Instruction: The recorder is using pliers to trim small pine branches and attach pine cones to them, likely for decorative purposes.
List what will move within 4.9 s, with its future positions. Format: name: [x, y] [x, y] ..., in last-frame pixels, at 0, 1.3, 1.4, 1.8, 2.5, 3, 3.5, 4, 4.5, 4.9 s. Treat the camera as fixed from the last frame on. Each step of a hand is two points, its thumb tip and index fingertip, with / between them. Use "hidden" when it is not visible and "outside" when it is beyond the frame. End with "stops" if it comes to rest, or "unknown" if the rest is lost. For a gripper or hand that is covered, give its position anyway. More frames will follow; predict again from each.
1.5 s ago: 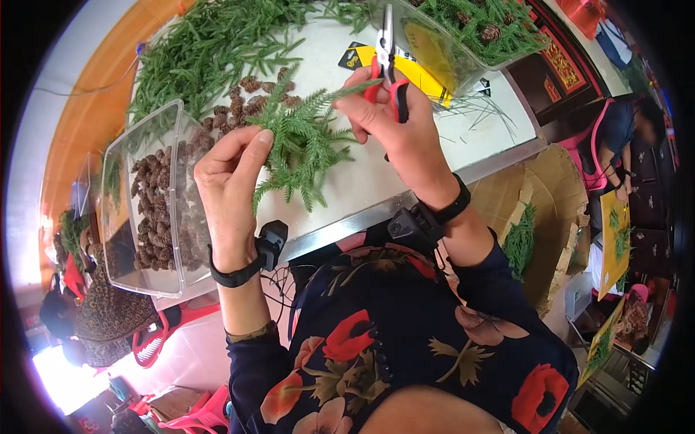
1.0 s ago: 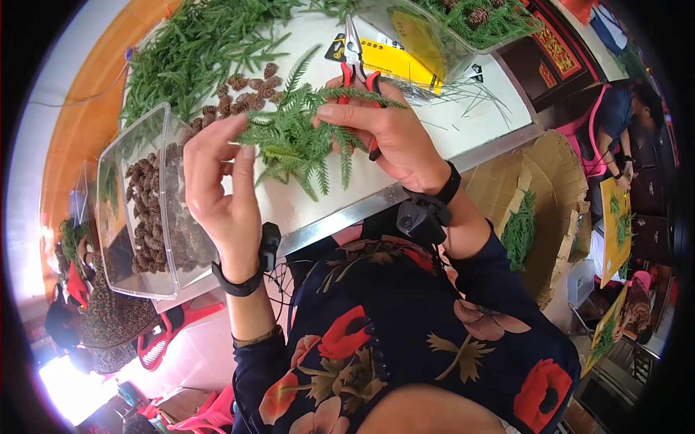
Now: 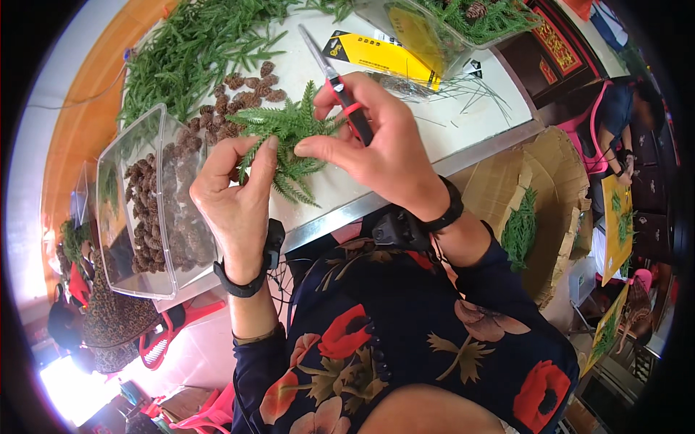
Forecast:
red-handled needle-nose pliers: [339, 90] [338, 146] [329, 128] [274, 74] [310, 49] [332, 35] [326, 39] [343, 39] [356, 50] [365, 54]
green pine sprig: [289, 137] [319, 199] [305, 191] [288, 141] [288, 141] [288, 141] [288, 141] [288, 141] [288, 141] hidden
green pine sprig: hidden hidden hidden hidden hidden [250, 42] [245, 26] [246, 65] [233, 95] [237, 128]
left hand: [268, 145]/[262, 146] [306, 190]/[288, 166] [290, 179]/[273, 156] [243, 134]/[223, 117] [292, 159]/[278, 141] [244, 60]/[233, 65] [233, 44]/[231, 37] [217, 58]/[223, 51] [204, 102]/[204, 101] [199, 146]/[206, 147]
right hand: [314, 130]/[323, 111] [341, 176]/[336, 159] [326, 164]/[321, 150] [278, 103]/[277, 93] [297, 64]/[304, 73] [313, 45]/[318, 53] [308, 52]/[314, 60] [334, 53]/[352, 43] [351, 63]/[367, 48] [277, 118]/[264, 67]

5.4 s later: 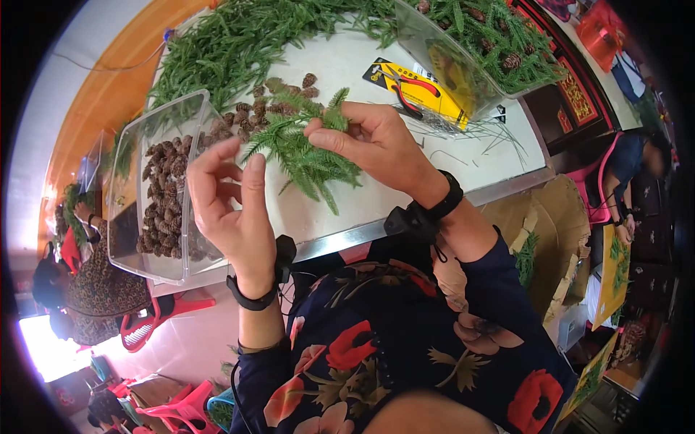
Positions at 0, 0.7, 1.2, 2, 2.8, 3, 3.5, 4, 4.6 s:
green pine sprig: [299, 136] [314, 147] [322, 146] [340, 146] [320, 143] stops
thin green wire: hidden hidden hidden hidden hidden hidden hidden [389, 82] [404, 133]
left hand: [251, 157]/[237, 147] [286, 162]/[277, 152] [279, 150]/[276, 139] [317, 133]/[304, 115] [263, 100]/[259, 92] [279, 107]/[285, 92] [282, 113]/[280, 108] [270, 104]/[268, 95] [279, 100]/[275, 93]
right hand: [319, 144]/[313, 133] [325, 150]/[315, 160] [344, 162]/[331, 173] [370, 374]/[368, 356] [405, 100]/[402, 100] [394, 105]/[395, 108] [395, 107]/[394, 107] [398, 93]/[397, 96] [419, 137]/[416, 138]

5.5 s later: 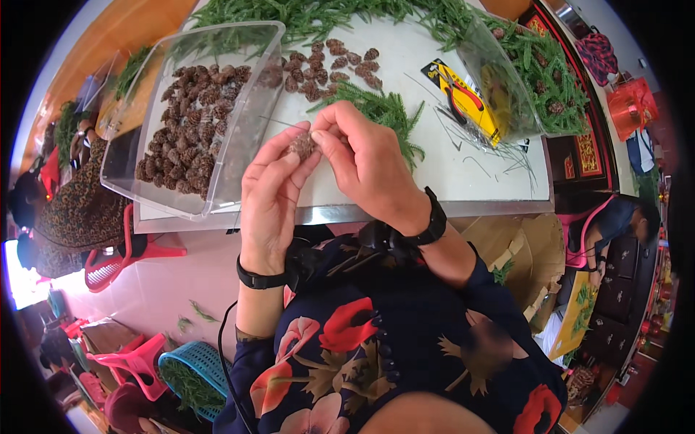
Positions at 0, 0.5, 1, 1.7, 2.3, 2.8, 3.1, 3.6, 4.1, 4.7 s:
small brown pine cone: [303, 145] [295, 140] [303, 141] [310, 122] [313, 116] [320, 119] [329, 123] [325, 134] [333, 148] [333, 154]
thin green wire: [289, 126] [301, 140] [309, 141] [323, 120] [328, 119] [328, 119] [321, 118] [327, 130] [330, 139] [331, 137]
left hand: [294, 148]/[299, 122] [288, 151]/[290, 124] [289, 154]/[298, 124] [291, 117]/[312, 103] [291, 112]/[304, 96] [296, 116]/[304, 100] [306, 119]/[317, 109] [297, 121]/[315, 120] [308, 132]/[322, 134] [324, 133]/[330, 147]
right hand: [322, 132]/[322, 128] [331, 148]/[334, 142] [336, 146]/[338, 142] [347, 130]/[352, 126] [343, 130]/[348, 125] [350, 125]/[355, 121] [356, 125]/[359, 124] [358, 133]/[360, 128] [363, 141]/[364, 138] [365, 127]/[366, 118]

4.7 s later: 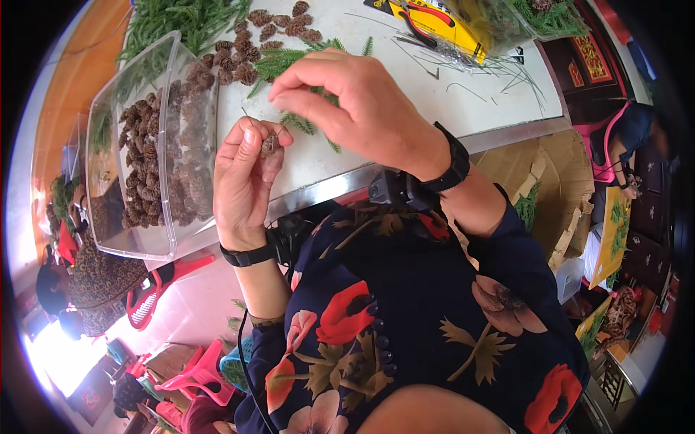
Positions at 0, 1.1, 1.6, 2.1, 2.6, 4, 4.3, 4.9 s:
small brown pine cone: [268, 143] [261, 140] [270, 139] [281, 147] [261, 137] [280, 128] [290, 129] [287, 135]
thin green wire: [260, 126] [249, 126] [253, 130] [260, 120] [273, 115] [273, 103] [288, 115] hidden
left hand: [247, 126]/[264, 136] [233, 142]/[254, 120] [243, 138]/[262, 127] [255, 131]/[271, 128] [238, 134]/[253, 121] [264, 115]/[287, 121] [276, 116]/[294, 121] [279, 121]/[303, 130]
right hand: [286, 101]/[285, 89] [291, 114]/[296, 114] [292, 115]/[292, 116] [265, 122]/[269, 120] [292, 109]/[282, 114] [288, 101]/[287, 103] [301, 105]/[293, 97] [314, 103]/[294, 103]

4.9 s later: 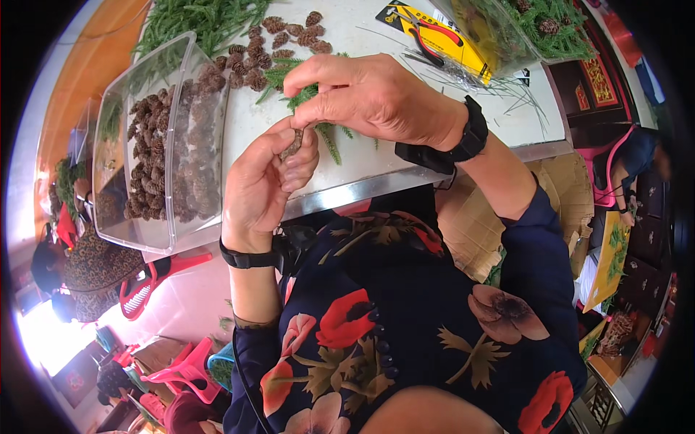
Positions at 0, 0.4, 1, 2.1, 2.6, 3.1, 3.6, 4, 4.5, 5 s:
green pine sprig: [289, 76] [289, 76] [289, 76] [289, 76] [357, 93] [333, 84] [314, 81] [308, 76] [316, 73] [318, 70]
small brown pine cone: [291, 144] [303, 136] [313, 131] [409, 133] [436, 109] [416, 122] [397, 128] [388, 122] [363, 125] hidden
thin green wire: hidden hidden [314, 119] hidden [451, 91] [426, 99] [407, 100] [395, 91] hidden hidden
left hand: [284, 130]/[307, 140] [294, 124]/[311, 135] [313, 130]/[324, 133] [423, 135]/[413, 124] [335, 70]/[328, 56] [301, 85]/[294, 75] [270, 84]/[267, 69] [270, 89]/[267, 74] [281, 88]/[280, 73] [282, 85]/[283, 74]
right hand: [319, 115]/[299, 114] [329, 116]/[307, 113] [341, 91]/[321, 84] [434, 114]/[420, 106] [463, 94]/[443, 98] [438, 102]/[422, 108] [419, 103]/[403, 111] [410, 95]/[395, 107] [365, 102]/[365, 105] [339, 93]/[348, 89]

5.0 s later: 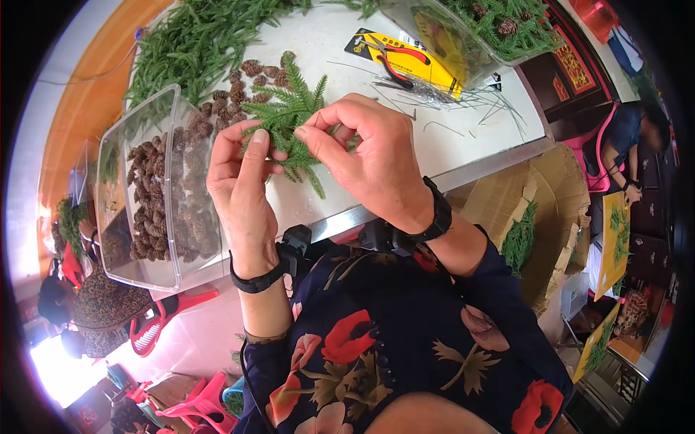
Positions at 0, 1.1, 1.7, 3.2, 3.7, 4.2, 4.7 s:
green pine sprig: [289, 117] [319, 131] [329, 136] [332, 175] [350, 201] [347, 192] [336, 180]
small brown pine cone: hidden [324, 154] [322, 153] [333, 179] [340, 203] [336, 199] [332, 195]
left hand: [260, 133]/[261, 123] [277, 142]/[288, 131] [297, 150]/[304, 138] [316, 155]/[322, 147] [336, 171]/[344, 171] [351, 183]/[351, 176] [317, 171]/[319, 172]
right hand: [311, 136]/[319, 130] [333, 164]/[329, 141] [341, 159]/[342, 149] [342, 140]/[333, 135] [354, 162]/[345, 155] [374, 176]/[380, 171] [390, 67]/[411, 63]

